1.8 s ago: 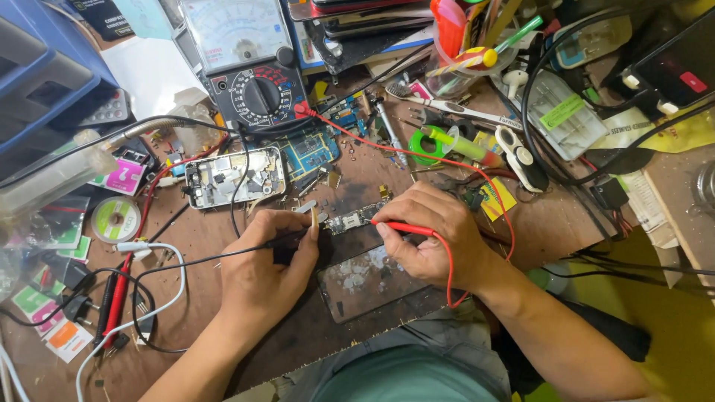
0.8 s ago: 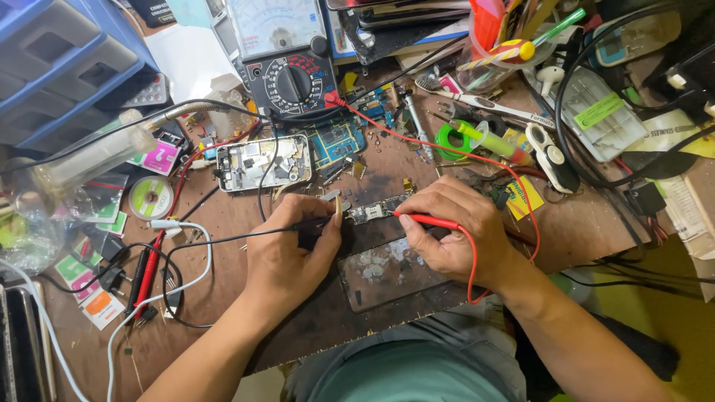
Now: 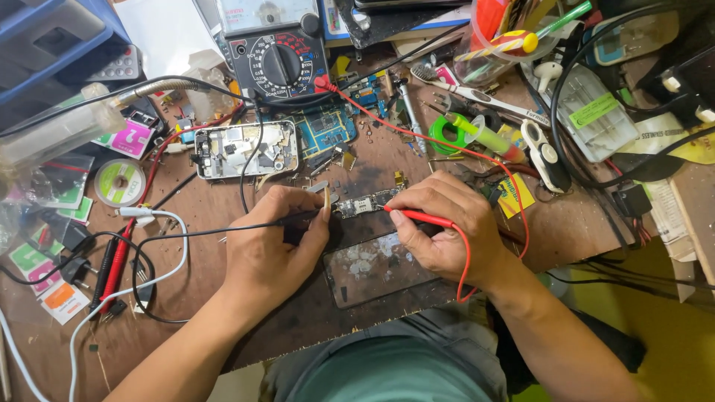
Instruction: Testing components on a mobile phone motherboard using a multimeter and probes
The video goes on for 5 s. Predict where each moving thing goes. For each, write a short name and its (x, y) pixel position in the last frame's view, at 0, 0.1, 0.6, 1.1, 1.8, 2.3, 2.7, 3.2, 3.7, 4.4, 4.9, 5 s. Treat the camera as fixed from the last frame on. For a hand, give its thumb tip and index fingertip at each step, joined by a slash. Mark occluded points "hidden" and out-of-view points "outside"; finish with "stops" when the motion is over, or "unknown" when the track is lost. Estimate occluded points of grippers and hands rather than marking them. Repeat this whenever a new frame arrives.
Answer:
red multimeter probe: (420, 217) (419, 216) (419, 218) (447, 199) (442, 200) stops
right hand: (394, 208)/(390, 209) (392, 208)/(389, 209) (392, 209)/(389, 208) (417, 190)/(417, 189) (412, 192)/(413, 190) stops

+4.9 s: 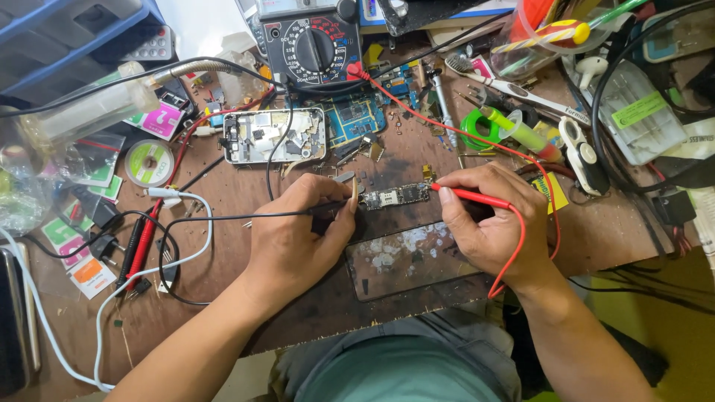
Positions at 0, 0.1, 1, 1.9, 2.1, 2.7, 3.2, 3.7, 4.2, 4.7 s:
red multimeter probe: (471, 197) (471, 197) (471, 196) (478, 196) (482, 194) (481, 192) (485, 189) (482, 192) stops
right hand: (441, 187)/(441, 185) (442, 187)/(442, 185) (441, 186)/(441, 184) (447, 181)/(446, 182) (452, 179)/(452, 180) (452, 180)/(454, 180) (456, 177)/(457, 177) (453, 178)/(453, 179) stops

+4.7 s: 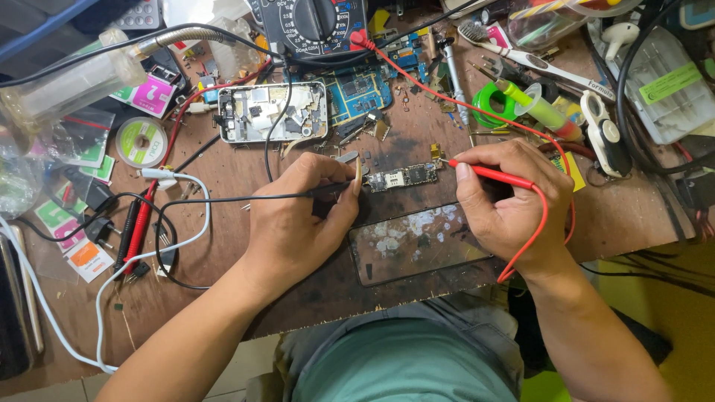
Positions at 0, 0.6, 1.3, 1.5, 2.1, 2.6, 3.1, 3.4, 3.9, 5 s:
red multimeter probe: (490, 173) (491, 174) (490, 175) (490, 174) (490, 174) (490, 173) (489, 173) (491, 171) (499, 143) (488, 123)
right hand: (460, 160)/(460, 160) (461, 161)/(461, 161) (460, 161)/(461, 161) (460, 161)/(460, 161) (460, 162)/(459, 160) (460, 159)/(460, 160) (459, 160)/(459, 160) (462, 158)/(461, 159) (477, 132)/(472, 143) (460, 121)/(466, 134)

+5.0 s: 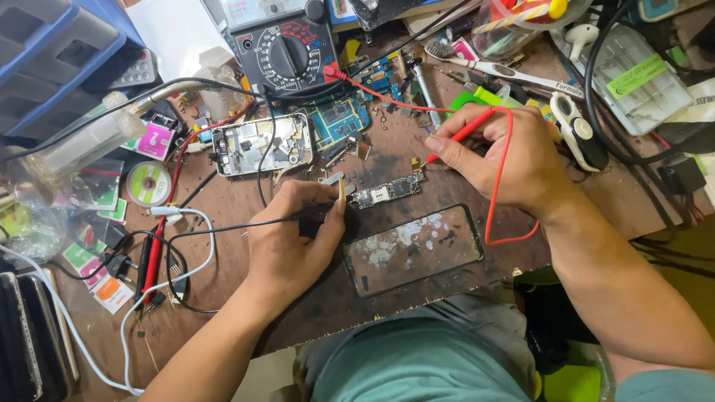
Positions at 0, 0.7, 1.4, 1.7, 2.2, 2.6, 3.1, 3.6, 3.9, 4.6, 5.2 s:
red multimeter probe: (461, 134) (460, 136) (461, 136) (460, 137) (460, 136) (462, 136) (464, 135) (455, 173) (452, 169) (448, 170) (446, 169)
black multimeter probe: (317, 210) (318, 211) (317, 210) (317, 210) (317, 210) (317, 210) (316, 210) (307, 213) (303, 216) (309, 214) (310, 215)
right hand: (435, 135)/(442, 146) (434, 143)/(439, 153) (432, 142)/(436, 151) (431, 141)/(436, 150) (431, 142)/(436, 151) (431, 140)/(436, 149) (433, 138)/(438, 150) (420, 179)/(415, 168) (410, 202)/(416, 160) (412, 193)/(414, 165) (410, 196)/(413, 167)

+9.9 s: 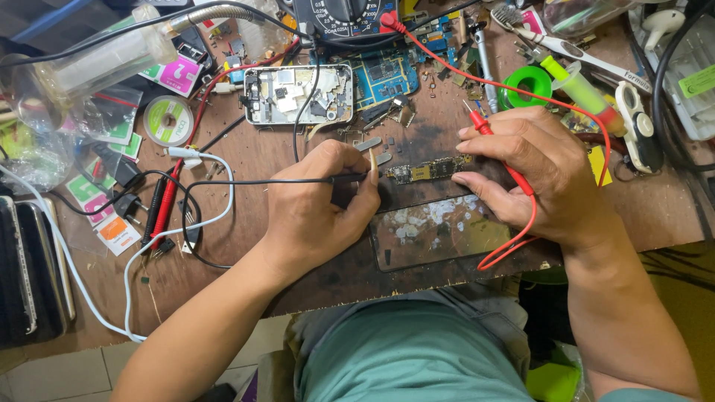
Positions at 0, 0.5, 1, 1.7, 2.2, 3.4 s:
red multimeter probe: (502, 153) (500, 153) (498, 153) (498, 154) (498, 154) (530, 140)
black multimeter probe: (347, 178) (341, 176) (343, 172) (343, 173) (343, 172) (310, 160)
left hand: (371, 172)/(362, 173) (366, 168)/(355, 172) (364, 165)/(355, 166) (365, 165)/(354, 169) (364, 165)/(353, 169) (340, 153)/(316, 148)
right hand: (453, 173)/(466, 145) (455, 170)/(465, 146) (454, 171)/(464, 145) (455, 172)/(464, 146) (455, 172)/(464, 146) (512, 131)/(495, 113)

